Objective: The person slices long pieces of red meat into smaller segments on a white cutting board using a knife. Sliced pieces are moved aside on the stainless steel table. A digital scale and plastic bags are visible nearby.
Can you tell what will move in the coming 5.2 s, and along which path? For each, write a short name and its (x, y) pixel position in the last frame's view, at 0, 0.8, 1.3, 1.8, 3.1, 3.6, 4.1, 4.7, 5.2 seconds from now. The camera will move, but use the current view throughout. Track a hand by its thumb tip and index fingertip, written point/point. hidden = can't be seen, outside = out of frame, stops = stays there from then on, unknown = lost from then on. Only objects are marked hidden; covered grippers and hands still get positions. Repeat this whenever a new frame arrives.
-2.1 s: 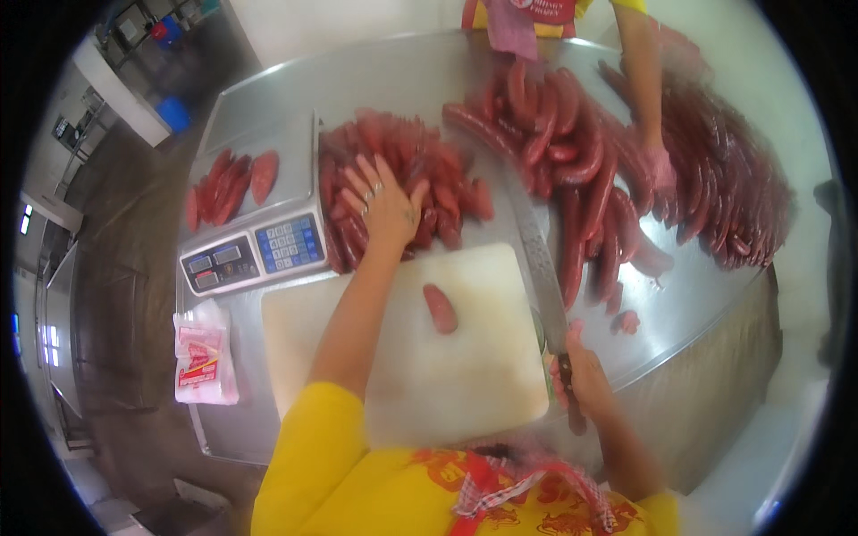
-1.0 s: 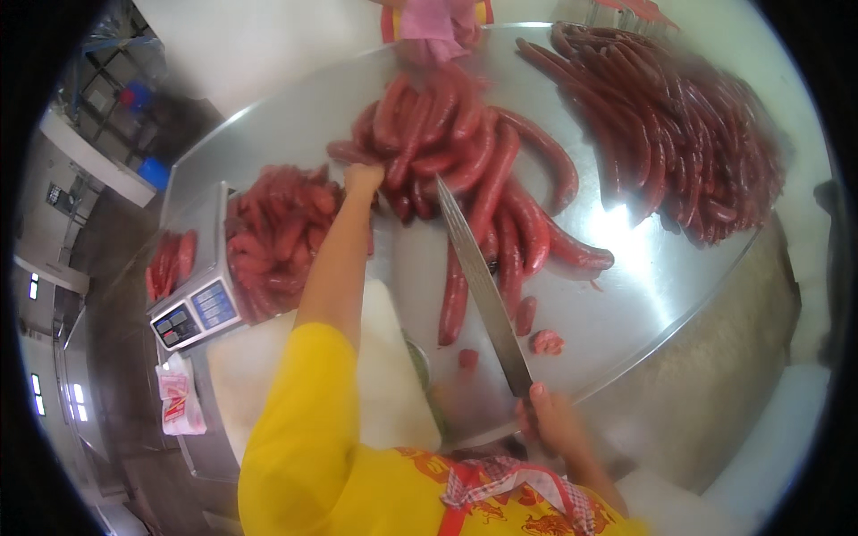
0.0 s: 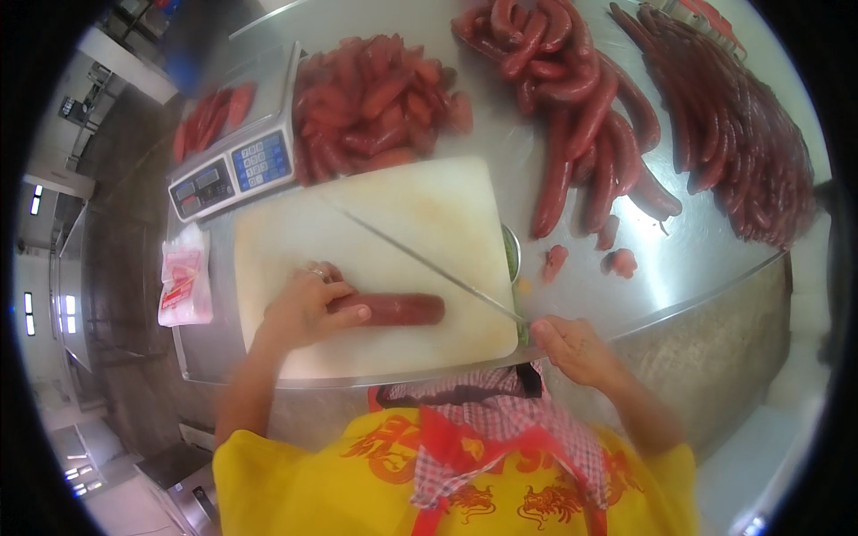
long kitchen knife: (449, 277) (391, 294) (423, 317) (439, 343) (390, 322) (424, 352) (382, 343) (363, 342) (327, 317)
long red sausage: (365, 310) (353, 319) (343, 318) (331, 317) (314, 315) (306, 316) (305, 316) (301, 318) (294, 318)
left hand: (358, 312)/(351, 288) (401, 330)/(389, 328) (400, 327)/(389, 325) (392, 331)/(377, 323) (375, 328)/(360, 322) (363, 333)/(345, 323) (344, 330)/(327, 321) (330, 334)/(318, 325) (318, 334)/(307, 325)
right hand: (537, 322)/(540, 343) (450, 318)/(482, 321) (484, 345)/(512, 348) (515, 384)/(547, 387) (452, 354)/(487, 360) (497, 399)/(532, 402) (459, 387)/(495, 391) (430, 394)/(455, 377) (384, 353)/(423, 355)

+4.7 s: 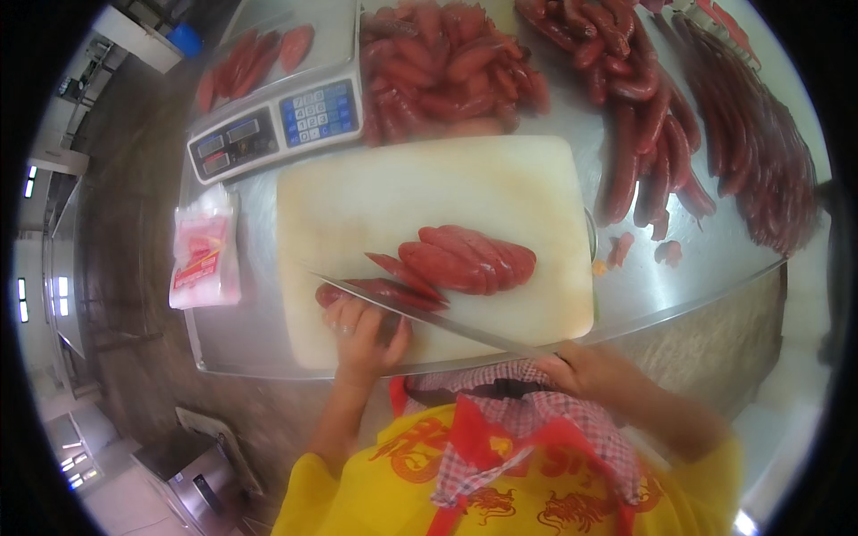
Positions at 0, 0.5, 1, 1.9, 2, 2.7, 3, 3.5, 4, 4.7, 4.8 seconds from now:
long kitchen knife: (449, 324) (397, 296) (367, 292) (447, 352) (439, 349) (534, 292) (558, 300) (551, 237) (655, 172) (684, 213) (667, 197)
long red sausage: (362, 297) (355, 297) (347, 297) (349, 318) (349, 318) hidden hidden hidden hidden hidden hidden
bunch of red sausage slices: (456, 264) (456, 264) (456, 264) (456, 264) (456, 264) (411, 245) (456, 246) (456, 153) (461, 43) stops
long red sausage: (623, 163) (623, 163) (623, 163) (623, 163) (623, 163) (623, 163) (623, 163) (623, 163) (623, 163) (596, 173) (558, 227)
left hand: (398, 315)/(390, 306) (386, 315)/(378, 305) (379, 318)/(372, 308) (360, 322)/(349, 311) (360, 323)/(349, 311) (320, 256)/(318, 242) (402, 195)/(409, 182) (502, 160)/(438, 112) (584, 132)/(575, 103) (571, 206)/(540, 184) (513, 251)/(487, 230)
right hand: (534, 376)/(544, 358) (472, 335)/(502, 336) (436, 327)/(466, 333) (524, 399)/(552, 401) (521, 397)/(548, 400) (594, 316)/(591, 363) (607, 317)/(604, 365) (573, 229)/(576, 291) (671, 225)/(638, 264) (693, 281)/(653, 314) (684, 275)/(645, 313)

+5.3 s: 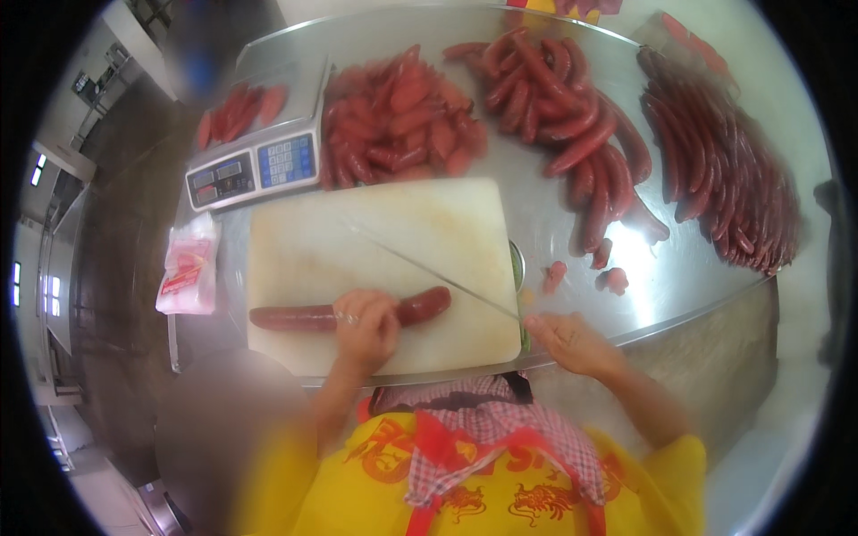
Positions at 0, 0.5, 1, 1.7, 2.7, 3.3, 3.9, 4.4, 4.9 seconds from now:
long kitchen knife: (456, 284) (489, 294) (427, 294) (437, 323) (362, 297) (353, 299) (336, 300) (362, 314) (386, 336)
long red sausage: (351, 315) (349, 301) (345, 304) (329, 311) (317, 307) (304, 307) (300, 309) (290, 308) (284, 311)
left hand: (398, 316)/(394, 303) (409, 305)/(405, 304) (406, 314)/(402, 309) (392, 321)/(389, 314) (371, 318)/(364, 311) (360, 319)/(352, 310) (349, 322)/(340, 312) (341, 323)/(330, 311) (328, 326)/(316, 313)
right hand: (528, 318)/(541, 339) (579, 300)/(608, 305) (491, 306)/(516, 308) (508, 335)/(536, 339) (420, 312)/(453, 325) (417, 318)/(454, 331) (397, 323)/(433, 334) (420, 337)/(461, 350) (443, 361)/(482, 372)

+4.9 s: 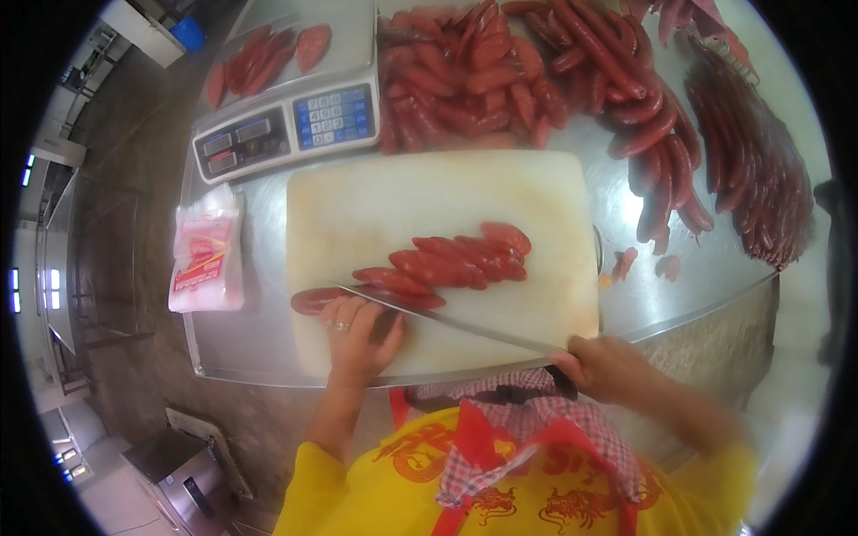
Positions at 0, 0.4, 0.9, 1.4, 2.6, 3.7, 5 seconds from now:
long kitchen knife: (469, 327) (414, 309) (365, 297) (357, 303) (351, 319) (558, 244) (677, 212)
long red sausage: (342, 303) (334, 303) (329, 303) (323, 304) (315, 322) hidden hidden
bunch of red sausage slices: (449, 263) (449, 263) (449, 263) (449, 263) (449, 263) (482, 168) (476, 41)
left hand: (396, 316)/(385, 305) (382, 318)/(372, 307) (369, 320)/(360, 311) (357, 322)/(348, 312) (326, 319)/(315, 312) (518, 161)/(465, 120) (561, 93)/(554, 84)
right hand: (540, 355)/(568, 361) (500, 347)/(530, 345) (440, 332)/(466, 330) (423, 333)/(458, 340) (405, 342)/(444, 350) (590, 252)/(591, 307) (682, 293)/(645, 317)

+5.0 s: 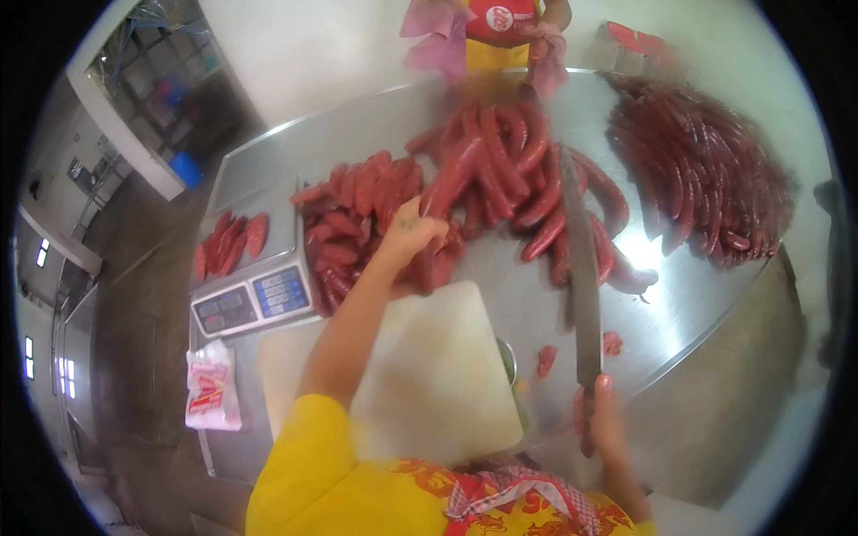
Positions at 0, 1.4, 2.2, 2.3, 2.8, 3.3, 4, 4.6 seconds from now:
long kitchen knife: (585, 295) (399, 403) (418, 389) (423, 365) (471, 318) (482, 316) (481, 319) (489, 318)
long red sausage: (452, 177) (369, 423) (369, 420) (369, 418) (388, 401) stops
left hand: (444, 229)/(443, 219) (425, 428)/(417, 429) (429, 424)/(419, 424) (429, 421)/(419, 421) (372, 251)/(364, 240) (337, 186)/(323, 182) (316, 194)/(316, 186) (319, 182)/(309, 176)
right hand: (605, 372)/(576, 404) (457, 419)/(487, 422) (479, 406)/(504, 418) (487, 397)/(506, 416) (515, 382)/(511, 411) (520, 385)/(512, 414) (520, 383)/(515, 412) (527, 378)/(519, 408)

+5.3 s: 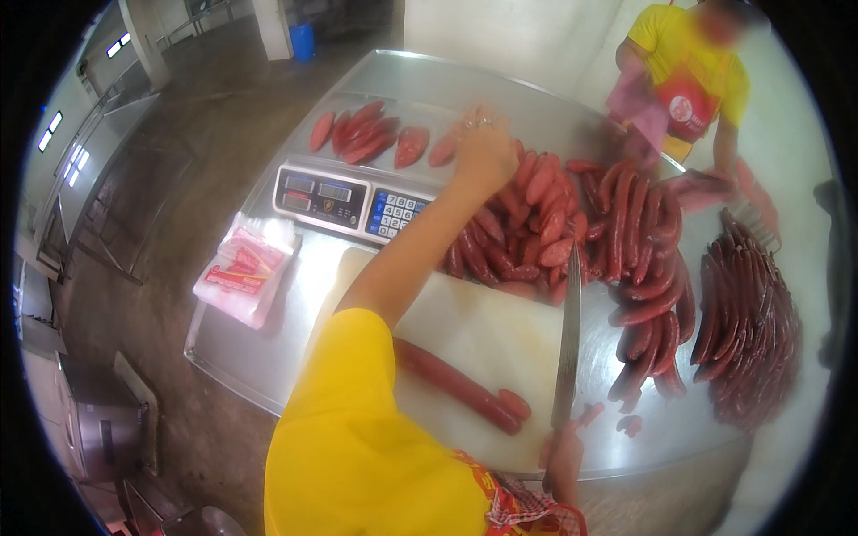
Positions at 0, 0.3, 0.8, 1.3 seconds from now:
left hand: (506, 141)/(506, 122) (517, 161)/(520, 148) (470, 145)/(472, 135) (448, 134)/(433, 117)

